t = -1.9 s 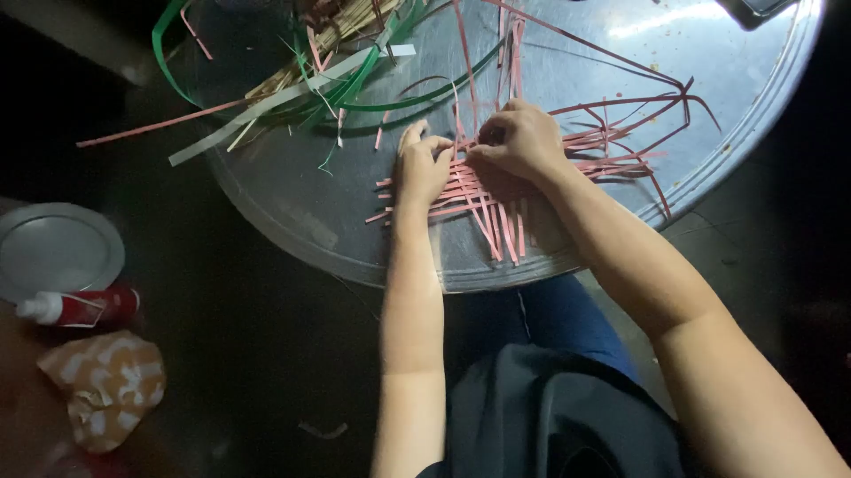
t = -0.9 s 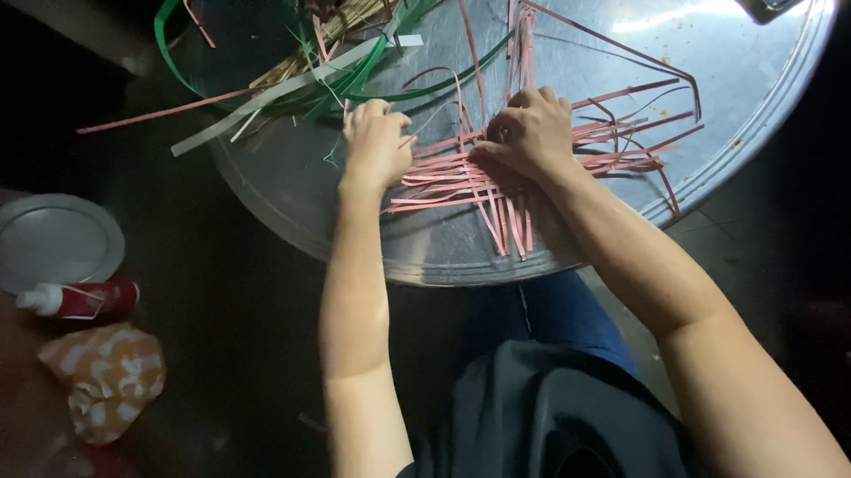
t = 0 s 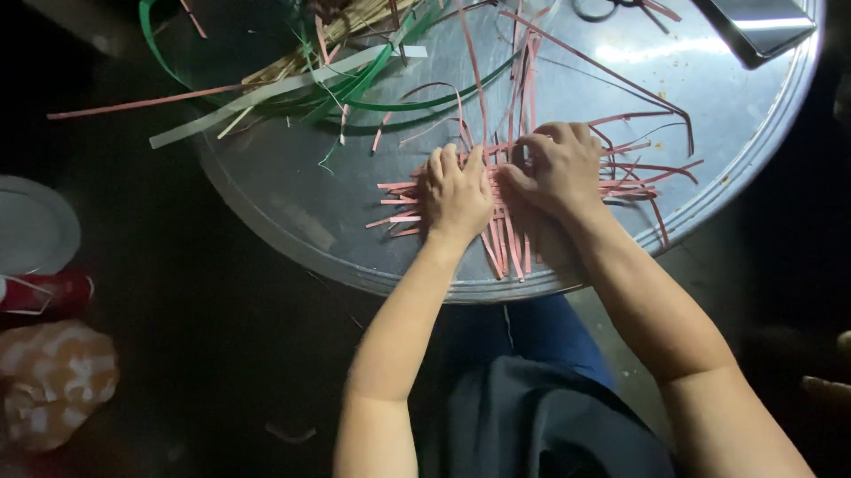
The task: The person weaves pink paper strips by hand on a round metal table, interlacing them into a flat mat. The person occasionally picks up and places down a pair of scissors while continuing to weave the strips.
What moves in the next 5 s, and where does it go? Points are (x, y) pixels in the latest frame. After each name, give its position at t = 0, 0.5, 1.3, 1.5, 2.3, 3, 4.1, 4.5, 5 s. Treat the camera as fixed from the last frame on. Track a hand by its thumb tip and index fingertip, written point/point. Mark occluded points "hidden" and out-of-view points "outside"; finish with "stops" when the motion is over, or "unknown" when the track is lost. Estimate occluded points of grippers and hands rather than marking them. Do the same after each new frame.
woven pink paper strip mat: (500, 187) (503, 190) (503, 190) (503, 190) (506, 191) (490, 193) (490, 192) (490, 194) (487, 201)
left hand: (483, 174)/(478, 149) (488, 187)/(479, 154) (489, 183)/(480, 170) (489, 183)/(482, 175) (485, 183)/(480, 172) (459, 192)/(460, 189) (469, 197)/(467, 188) (499, 239)/(476, 213) (462, 232)/(462, 204)
right hand: (508, 170)/(520, 144) (497, 178)/(516, 152) (503, 178)/(520, 166) (502, 179)/(520, 167) (518, 166)/(527, 145) (494, 209)/(495, 169) (487, 221)/(488, 168) (505, 205)/(506, 189) (504, 227)/(505, 195)

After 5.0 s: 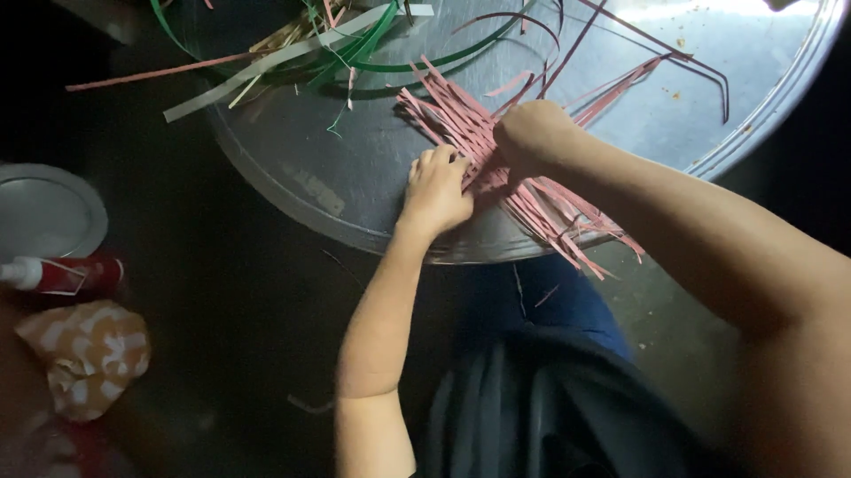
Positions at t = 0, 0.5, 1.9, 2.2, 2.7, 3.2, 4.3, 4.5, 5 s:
woven pink paper strip mat: (495, 161) (492, 155) (479, 156) (486, 152) (494, 149) (494, 150) (498, 149) (500, 160) (525, 168)
left hand: (470, 193)/(470, 165) (480, 160)/(456, 156) (475, 165)/(454, 157) (483, 156)/(460, 153) (490, 146)/(473, 134) (489, 148)/(472, 140) (475, 154)/(477, 147) (479, 168)/(474, 156) (509, 201)/(507, 204)
right hand: (512, 187)/(513, 154) (495, 153)/(486, 126) (483, 140)/(479, 127) (498, 134)/(496, 114) (498, 133)/(491, 111) (496, 131)/(494, 113) (512, 127)/(503, 102) (551, 200)/(533, 168) (560, 201)/(560, 152)

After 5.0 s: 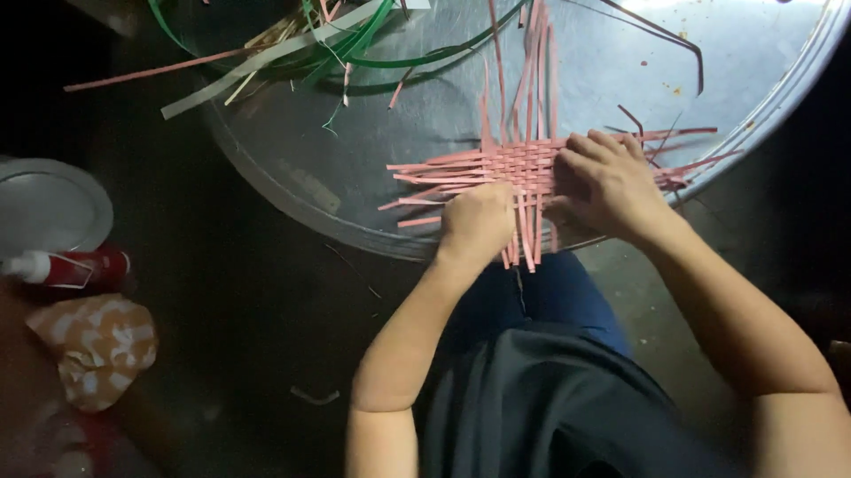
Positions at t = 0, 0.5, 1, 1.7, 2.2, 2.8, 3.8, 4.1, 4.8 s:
woven pink paper strip mat: (519, 169) (535, 167) (536, 165) (543, 162) (543, 161) (542, 163) (545, 165) (544, 166) (541, 173)
left hand: (502, 202)/(501, 205) (527, 185)/(533, 154) (530, 188)/(529, 155) (538, 142)/(557, 127) (546, 140)/(556, 125) (547, 140)/(553, 125) (539, 149)/(572, 126) (540, 149)/(565, 129) (555, 151)/(563, 129)
right hand: (554, 203)/(554, 153) (574, 196)/(566, 138) (562, 178)/(560, 143) (533, 183)/(562, 153) (528, 184)/(559, 150) (525, 182)/(544, 151) (545, 193)/(572, 163) (541, 194)/(567, 164) (554, 217)/(575, 189)

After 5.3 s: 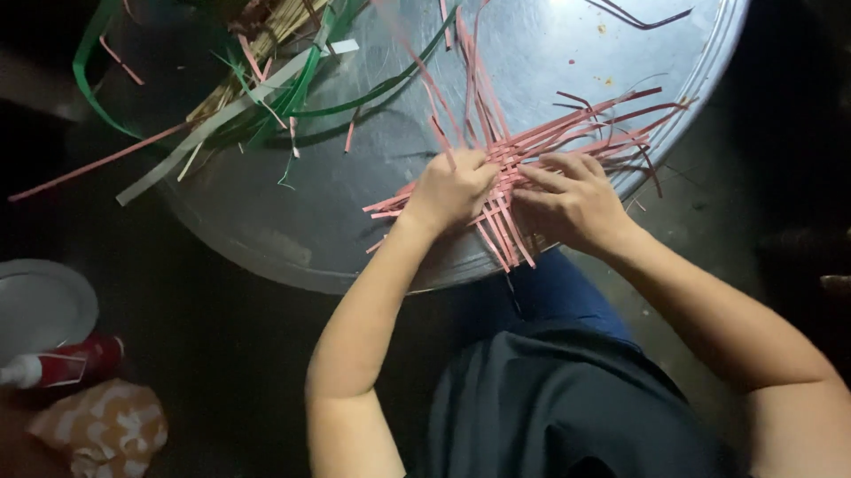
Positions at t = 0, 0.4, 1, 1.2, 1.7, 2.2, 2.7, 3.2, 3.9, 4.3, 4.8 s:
left hand: (495, 178)/(488, 178) (470, 227)/(471, 202) (480, 221)/(472, 204) (479, 220)/(471, 205) (477, 214)/(470, 205) (476, 212)/(468, 208) (477, 210)/(473, 202) (500, 189)/(494, 163) (494, 174)/(511, 146) (491, 172)/(504, 148) (487, 175)/(500, 149)
right hand: (527, 210)/(519, 196) (530, 209)/(511, 196) (521, 217)/(499, 202) (523, 213)/(499, 203) (526, 204)/(501, 201) (516, 195)/(504, 195) (535, 191)/(515, 179) (533, 202)/(517, 193) (516, 193)/(519, 181) (512, 197)/(518, 179) (522, 209)/(519, 183)

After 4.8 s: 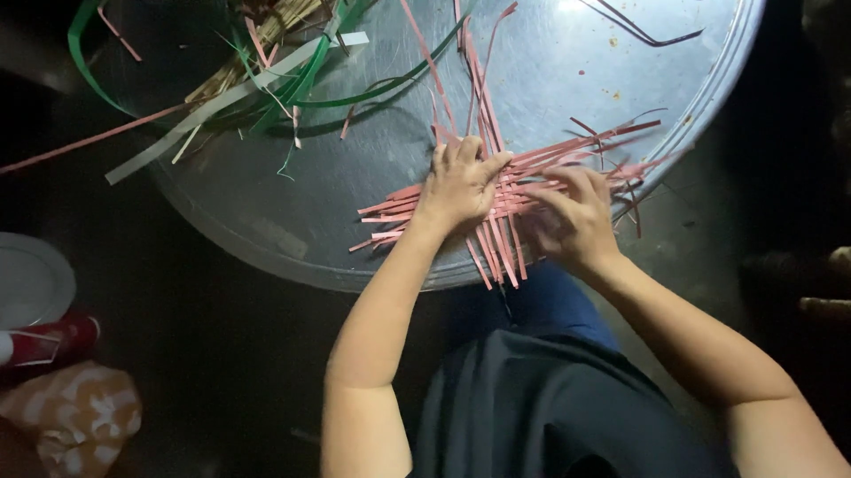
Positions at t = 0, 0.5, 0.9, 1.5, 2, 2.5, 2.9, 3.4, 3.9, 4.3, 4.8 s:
long bent pink paper strip: (617, 16) (617, 16) (617, 16) (617, 16) (612, 2) (609, 17) (612, 61) (634, 144) (616, 139) (574, 136) (567, 126)
left hand: (493, 181)/(507, 156) (491, 181)/(505, 156) (496, 178)/(508, 155) (501, 182)/(504, 150) (500, 183)/(502, 150) (499, 186)/(499, 146) (496, 182)/(484, 142) (489, 151)/(491, 144) (488, 142)/(482, 132) (479, 143)/(473, 120) (493, 146)/(474, 117)
right hand: (526, 218)/(525, 192) (522, 236)/(525, 219) (521, 239)/(515, 226) (515, 180)/(503, 142) outside (553, 9)/(555, 11) (552, 30)/(512, 11) (531, 144)/(521, 136) (520, 162)/(509, 161) (517, 136)/(511, 139) (514, 127)/(509, 124)

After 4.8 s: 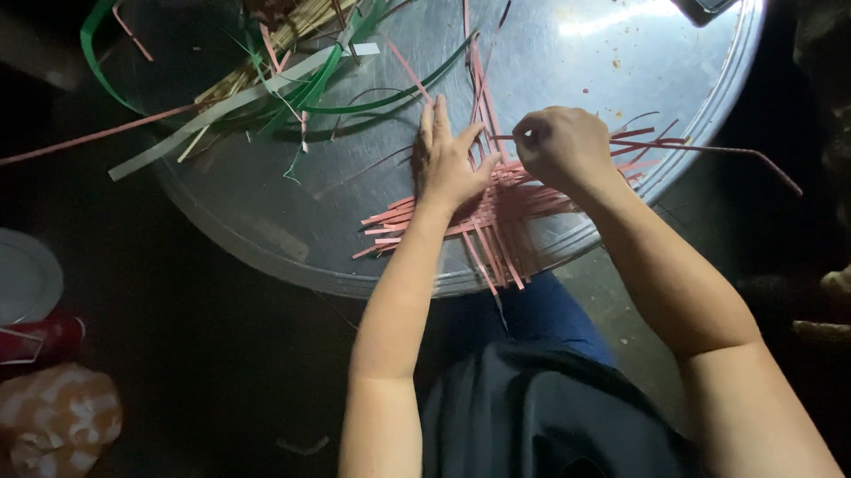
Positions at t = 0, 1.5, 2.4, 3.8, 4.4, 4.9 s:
long bent pink paper strip: (572, 139) (570, 139) (569, 137) (554, 140) (563, 130) (555, 133)
left hand: (499, 156)/(481, 127) (485, 146)/(480, 116) (486, 146)/(484, 126) (485, 146)/(472, 143) (471, 145)/(459, 141) (468, 152)/(468, 145)

